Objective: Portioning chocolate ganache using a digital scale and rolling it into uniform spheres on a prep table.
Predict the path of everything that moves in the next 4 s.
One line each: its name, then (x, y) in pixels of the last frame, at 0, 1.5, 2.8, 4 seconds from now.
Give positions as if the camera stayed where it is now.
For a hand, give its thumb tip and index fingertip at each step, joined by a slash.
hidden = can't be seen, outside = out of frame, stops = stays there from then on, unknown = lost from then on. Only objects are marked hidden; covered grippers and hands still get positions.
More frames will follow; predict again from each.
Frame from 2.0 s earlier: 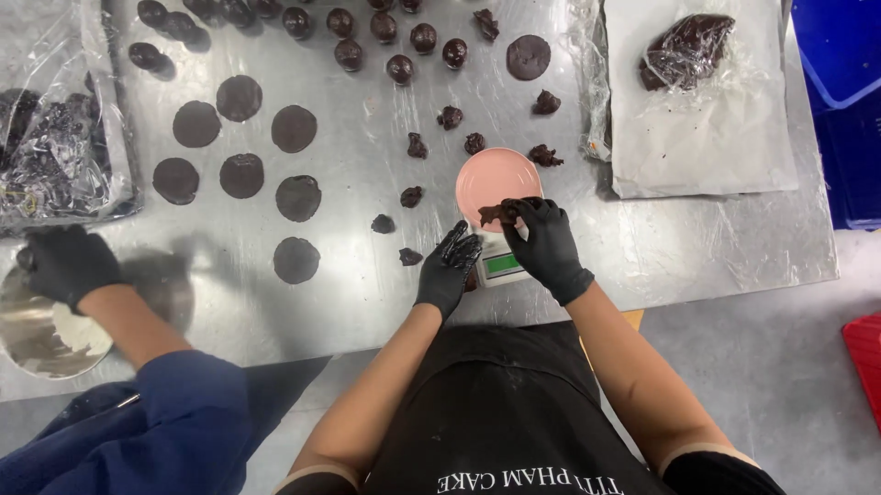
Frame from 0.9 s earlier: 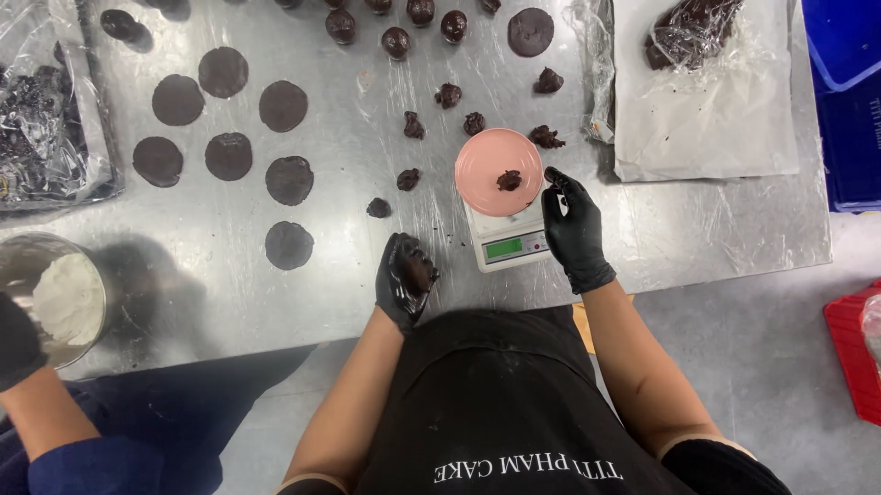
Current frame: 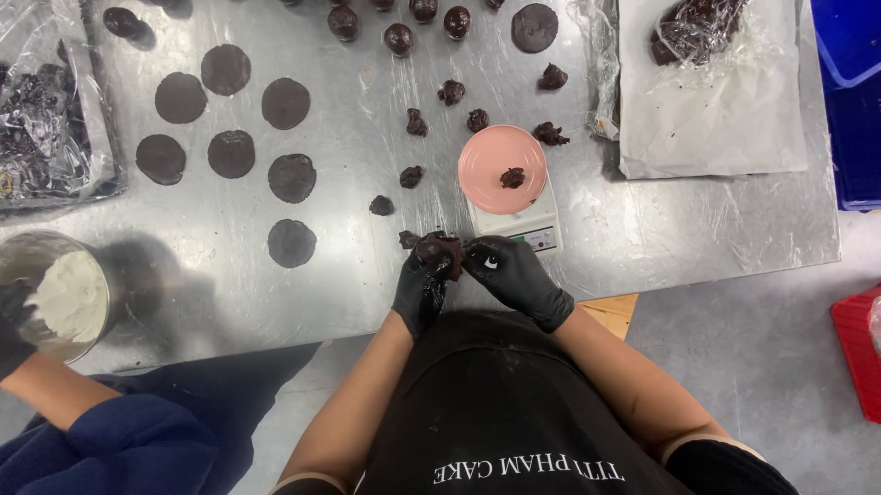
large ganache lump: (440, 254) (429, 268) (436, 270) (453, 269)
ganache portion: (512, 177) (512, 177) (538, 138) (530, 89)
left hand: (448, 253)/(451, 250) (423, 253)/(426, 246) (422, 251)/(433, 246) (450, 259)/(463, 253)
right hand: (468, 264)/(467, 252) (545, 171)/(542, 155) (542, 142)/(537, 130) (529, 181)/(520, 172)

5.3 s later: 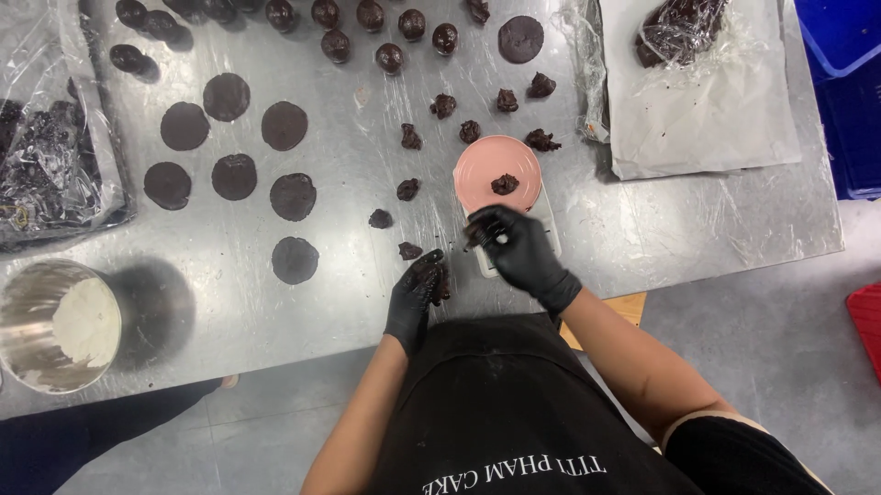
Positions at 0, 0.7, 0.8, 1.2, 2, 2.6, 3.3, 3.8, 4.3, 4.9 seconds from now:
large ganache lump: (439, 285) (443, 277) (442, 277) (442, 282) (440, 295) (422, 295) (433, 291) (443, 293) (442, 286) (434, 282)
ganache portion: (505, 184) (505, 184) (505, 184) (505, 184) (505, 184) (505, 184) (493, 189) (490, 193) (511, 178) (511, 178)
left hand: (433, 271)/(439, 257) (441, 270)/(449, 258) (442, 271)/(449, 260) (437, 271)/(444, 263) (435, 275)/(444, 269) (403, 257)/(405, 283) (420, 260)/(435, 270) (444, 256)/(454, 251) (447, 257)/(452, 250) (406, 249)/(426, 265)
right hand: (474, 234)/(472, 223) (518, 193)/(507, 180) (527, 187)/(513, 175) (499, 233)/(493, 205) (525, 201)/(515, 180) (542, 190)/(536, 176) (496, 200)/(488, 186) (490, 200)/(495, 192) (474, 256)/(461, 235) (542, 186)/(534, 170)

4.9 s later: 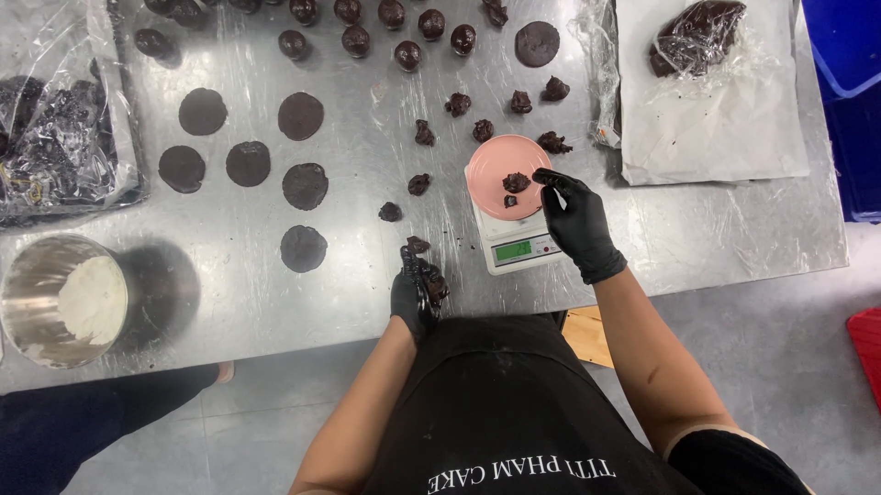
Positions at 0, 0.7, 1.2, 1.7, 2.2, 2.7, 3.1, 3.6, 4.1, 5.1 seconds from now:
large ganache lump: (434, 283) (432, 261) (433, 264) (396, 278) (404, 284) (421, 304) (436, 321) (464, 307) (445, 324) (445, 310)
ganache portion: (516, 183) (516, 183) (511, 182) (453, 131) (371, 194) stops
ganache portion: hidden hidden hidden hidden hidden hidden hidden (504, 236) (544, 178) (544, 178)
left hand: (408, 249)/(426, 266) (403, 256)/(428, 248) (409, 259)/(432, 251) (363, 269)/(391, 250) (391, 275)/(397, 263) (434, 297)/(439, 288) (426, 305)/(436, 301) (462, 288)/(476, 295) (438, 297)/(446, 282) (442, 300)/(454, 294)
right hand: (546, 190)/(538, 175) (529, 189)/(520, 171) (514, 188)/(502, 173) (438, 112)/(448, 140) (361, 242)/(347, 217) (397, 301)/(371, 279) (431, 327)/(396, 290) (502, 237)/(491, 229) (546, 171)/(530, 163) (460, 311)/(449, 288)

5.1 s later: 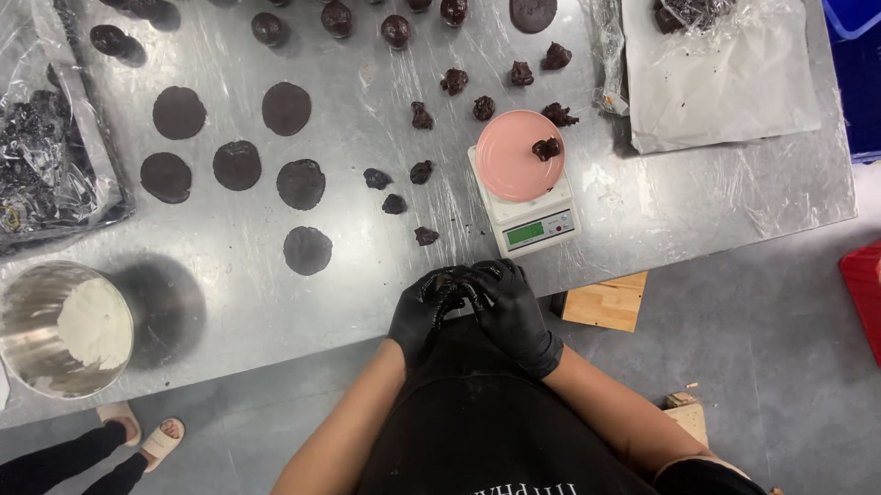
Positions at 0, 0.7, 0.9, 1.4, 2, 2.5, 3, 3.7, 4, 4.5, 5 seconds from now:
large ganache lump: (452, 293) (479, 288) (489, 287) (518, 282) (481, 281) hidden hidden (443, 279) (452, 281) (442, 288) (403, 298)
ganache portion: (546, 148) (546, 148) (546, 148) (546, 148) (546, 148) (541, 162) (531, 161) (533, 146) (533, 146) (541, 139) (387, 127)
left hand: (449, 283)/(459, 276) (496, 376)/(501, 360) (510, 394)/(514, 375) (513, 292)/(517, 258) (488, 284)/(489, 265) (487, 367)/(478, 335) (411, 408)/(389, 365) (434, 274)/(431, 261) (447, 275)/(452, 268) (439, 289)/(441, 271) (403, 286)/(394, 269)
right hand: (470, 292)/(457, 271) (562, 151)/(560, 135) (561, 153)/(556, 138) (544, 249)/(529, 222) (535, 249)/(524, 233) (547, 162)/(536, 158) (547, 168)/(531, 151) (568, 169)/(563, 159) (555, 155)/(548, 136) (533, 147)/(529, 141) (391, 132)/(384, 125)

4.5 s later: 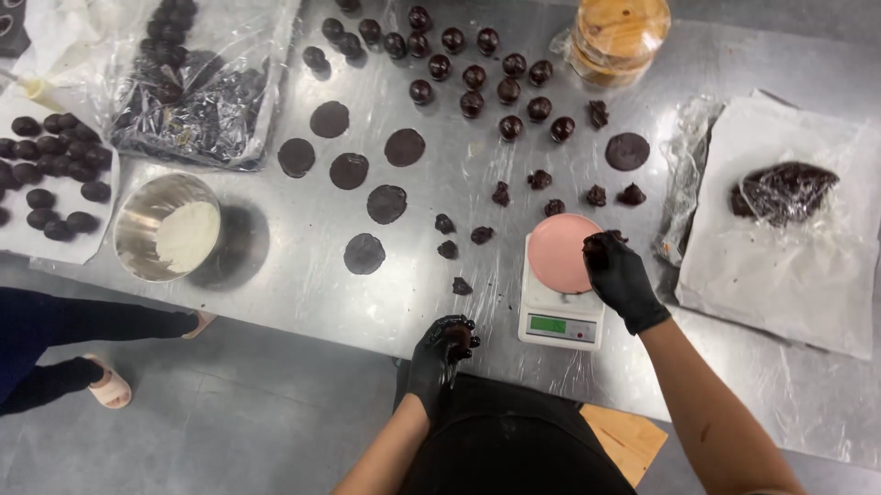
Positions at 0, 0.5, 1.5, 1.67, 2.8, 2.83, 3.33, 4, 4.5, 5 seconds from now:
large ganache lump: (458, 337) (423, 332) (460, 308) (521, 264) (543, 261) (543, 261) (543, 261) (541, 305) hidden hidden
ganache portion: (595, 250) (471, 191) (435, 185) stops
left hand: (456, 338)/(464, 324) (427, 321)/(426, 305) (438, 306)/(477, 305) (458, 307)/(483, 307) (484, 366)/(493, 358) (484, 364)/(492, 355) (481, 342)/(486, 326) (514, 297)/(522, 284) (423, 335)/(444, 307) (358, 331)/(333, 320)
right hand: (585, 254)/(584, 248) (473, 196)/(469, 189) (458, 288)/(450, 274) (525, 242)/(509, 234) (563, 474)/(561, 463) (569, 467)/(566, 455) (683, 293)/(679, 287) (544, 317)/(531, 295) (414, 366)/(404, 328) (335, 356)/(320, 315)

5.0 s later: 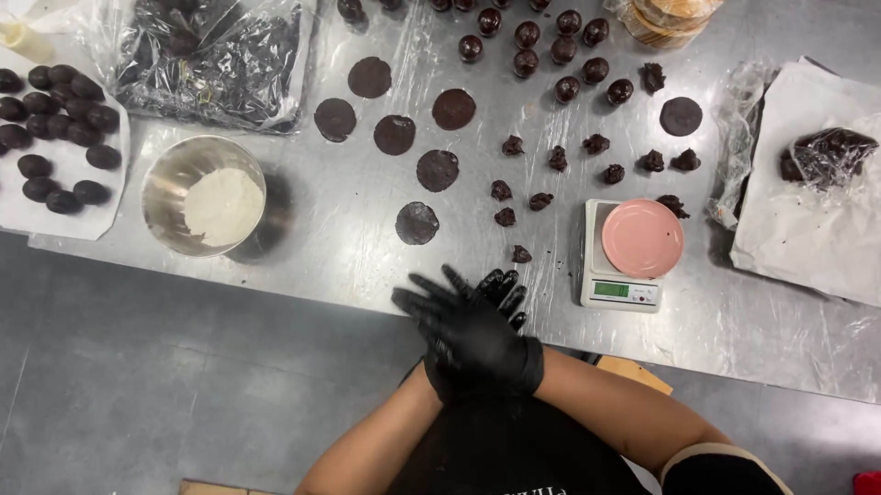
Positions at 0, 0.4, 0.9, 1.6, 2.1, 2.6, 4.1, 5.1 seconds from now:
ganache portion: (520, 254) (520, 254) (472, 285) hidden hidden (543, 250) (543, 250) hidden
ganache portion: (540, 201) (540, 201) (540, 201) (540, 201) (540, 201) (550, 184) hidden (521, 250)
left hand: (459, 291)/(442, 277) (456, 264)/(481, 255) (459, 268)/(476, 259) (486, 290)/(503, 248) (519, 275)/(528, 238) (483, 252)/(485, 238) (475, 240)/(476, 233) (496, 228)/(510, 209)
right hand: (436, 317)/(422, 272) (476, 243)/(465, 209) (482, 279)/(473, 252) (456, 317)/(441, 270) (500, 301)/(478, 257) (538, 193)/(545, 177) (516, 169)/(513, 154) (490, 234)/(461, 199)

